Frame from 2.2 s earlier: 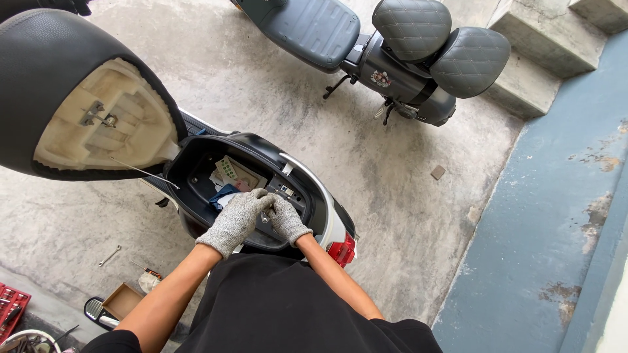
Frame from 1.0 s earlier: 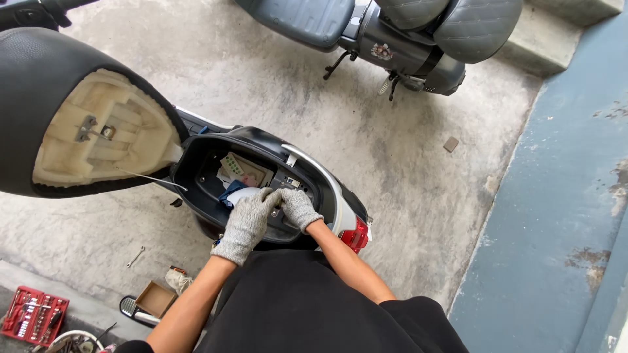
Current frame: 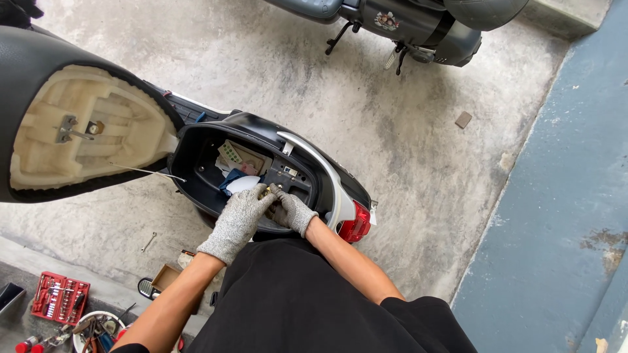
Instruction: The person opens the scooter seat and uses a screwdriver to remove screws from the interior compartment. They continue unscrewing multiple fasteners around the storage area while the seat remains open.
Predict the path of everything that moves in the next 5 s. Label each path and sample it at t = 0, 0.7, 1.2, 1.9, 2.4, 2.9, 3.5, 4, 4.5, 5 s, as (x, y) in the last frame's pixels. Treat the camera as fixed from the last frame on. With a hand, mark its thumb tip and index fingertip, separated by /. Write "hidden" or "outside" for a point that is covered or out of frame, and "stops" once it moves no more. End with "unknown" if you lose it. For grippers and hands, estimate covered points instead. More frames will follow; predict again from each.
yellow and black screwdriver: (268, 191) (268, 192) (271, 194) (279, 194) (280, 187) (284, 187) (279, 186) (272, 192) (255, 211) (258, 208)
left hand: (258, 207)/(271, 190) (261, 209)/(269, 188) (268, 208)/(269, 190) (275, 209)/(282, 194) (283, 201)/(273, 184) (283, 199)/(266, 189) (279, 199)/(266, 176) (277, 193)/(263, 182) (258, 214)/(244, 205) (260, 215)/(249, 204)
right hand: (273, 186)/(265, 191) (272, 190)/(262, 193) (276, 199)/(264, 198) (279, 198)/(263, 197) (277, 196)/(265, 197) (279, 187)/(259, 191) (284, 188)/(265, 200) (281, 191)/(287, 185) (300, 201)/(305, 195) (308, 204)/(311, 195)

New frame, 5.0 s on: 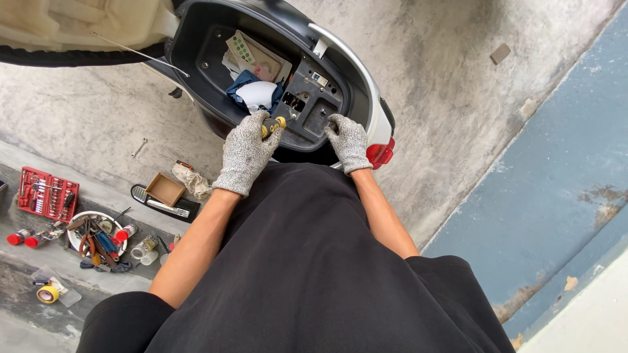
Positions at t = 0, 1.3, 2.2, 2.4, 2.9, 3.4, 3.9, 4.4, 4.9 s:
yellow and black screwdriver: (278, 124) hidden (288, 127) (297, 115) (297, 111) (283, 110) (293, 115) stops
left hand: (280, 131)/(267, 117) (294, 144)/(291, 137) (298, 139)/(303, 126) (304, 118)/(286, 115) (305, 117)/(291, 111) (293, 117)/(286, 103) (287, 124)/(300, 115) (297, 122)/(283, 115) (305, 118)/(287, 114)
right hand: (326, 129)/(331, 119) (323, 123)/(327, 116) (273, 135)/(270, 117) (290, 129)/(292, 100) (290, 122)/(288, 103) (292, 127)/(285, 110) stops

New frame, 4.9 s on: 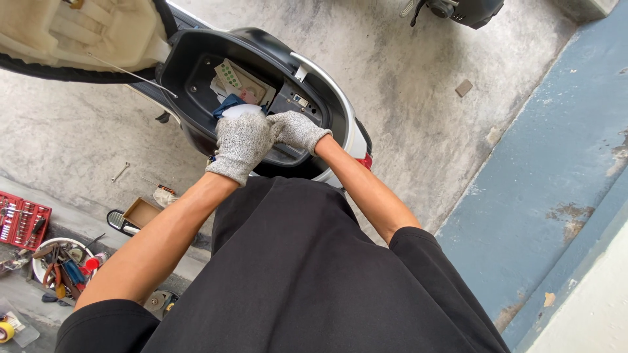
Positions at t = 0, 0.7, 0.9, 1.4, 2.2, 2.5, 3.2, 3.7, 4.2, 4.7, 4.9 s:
left hand: (279, 129)/(263, 126) (284, 126)/(262, 131) (277, 125)/(255, 134) (270, 130)/(277, 115) (280, 132)/(256, 130) (272, 136)/(256, 121) (276, 146)/(273, 122) (277, 122)/(253, 129) (269, 120)/(254, 130) (286, 130)/(262, 128) (280, 136)/(266, 122)

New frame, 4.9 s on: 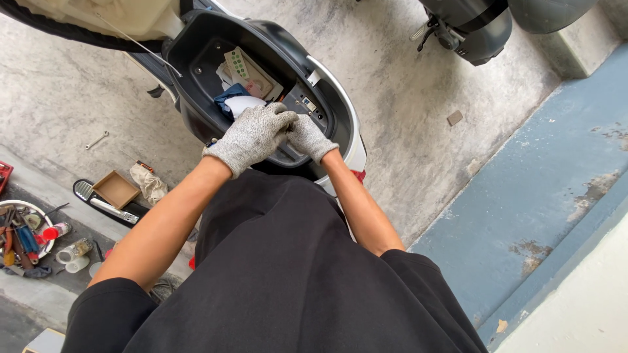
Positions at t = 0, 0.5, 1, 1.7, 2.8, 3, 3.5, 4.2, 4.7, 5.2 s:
yellow and black screwdriver: (286, 127) (274, 130) (274, 136) (227, 108) (213, 90) (214, 90) (217, 92) (219, 96) (219, 86) (215, 97)
left hand: (291, 133)/(280, 117) (280, 135)/(261, 120) (278, 144)/(260, 135) (231, 116)/(219, 111) (217, 98)/(207, 92) (218, 97)/(206, 89) (221, 100)/(209, 91) (216, 105)/(216, 98) (213, 97)/(212, 80) (202, 91)/(215, 99)
right hand: (281, 132)/(278, 123) (274, 144)/(279, 134) (277, 142)/(283, 133) (295, 154)/(302, 149) (346, 111)/(360, 121) (346, 109)/(360, 118) (346, 108)/(360, 117) (345, 108)/(358, 115) (342, 109)/(354, 116) (345, 101)/(359, 102)

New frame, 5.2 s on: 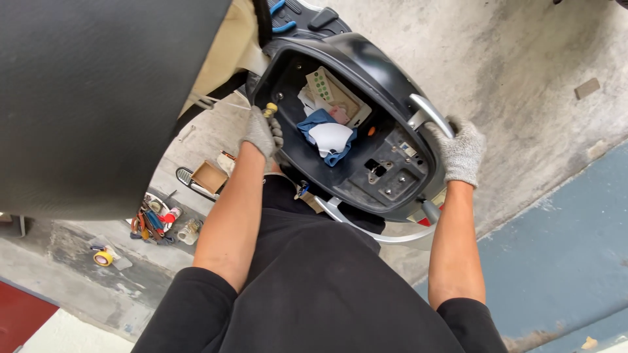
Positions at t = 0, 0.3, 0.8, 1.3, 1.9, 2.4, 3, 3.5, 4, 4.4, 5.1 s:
yellow and black screwdriver: (270, 110) (271, 105) (259, 101) (261, 101) (254, 97) (246, 103) (254, 96) (256, 93) (258, 92) (257, 90) (256, 86)
left hand: (256, 104)/(271, 114) (277, 98)/(265, 117) (258, 119)/(264, 97) (256, 122)/(264, 99) (244, 115)/(257, 98) (230, 82)/(227, 109) (252, 103)/(241, 98) (249, 105)/(254, 96) (251, 105)/(261, 91) (258, 87)/(245, 90) (262, 94)/(248, 90)
right hand: (423, 130)/(440, 125) (322, 120)/(327, 110) (254, 112)/(265, 93) (255, 112)/(262, 97) (252, 106)/(259, 89) (258, 104)/(243, 105) (261, 105)/(242, 98) (265, 101)/(244, 96) (270, 87)/(250, 87) (269, 83)/(257, 76) (272, 90)/(254, 86)

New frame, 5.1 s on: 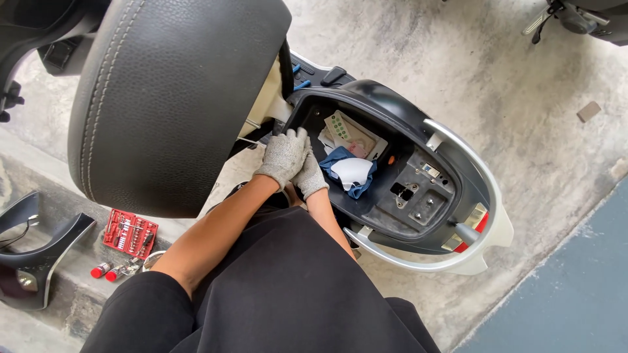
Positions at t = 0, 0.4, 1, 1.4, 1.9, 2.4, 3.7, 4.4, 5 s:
yellow and black screwdriver: (297, 137) (295, 136) (301, 143) (305, 140) (307, 123) (305, 126) (313, 122) stops
left hand: (305, 141)/(293, 140) (295, 144)/(285, 141) (306, 157)/(295, 147) (308, 140)/(296, 141) (312, 129)/(301, 124) (309, 133)/(299, 127) (314, 121)/(306, 126) (317, 129)/(303, 111) (317, 130)/(299, 132)
right hand: (309, 140)/(293, 139) (298, 147)/(286, 145) (308, 144)/(310, 133) (318, 145)/(321, 143) (351, 190)/(354, 192) (339, 201)/(341, 199) (312, 212)/(311, 225) (319, 126)/(306, 121) (320, 129)/(307, 124)

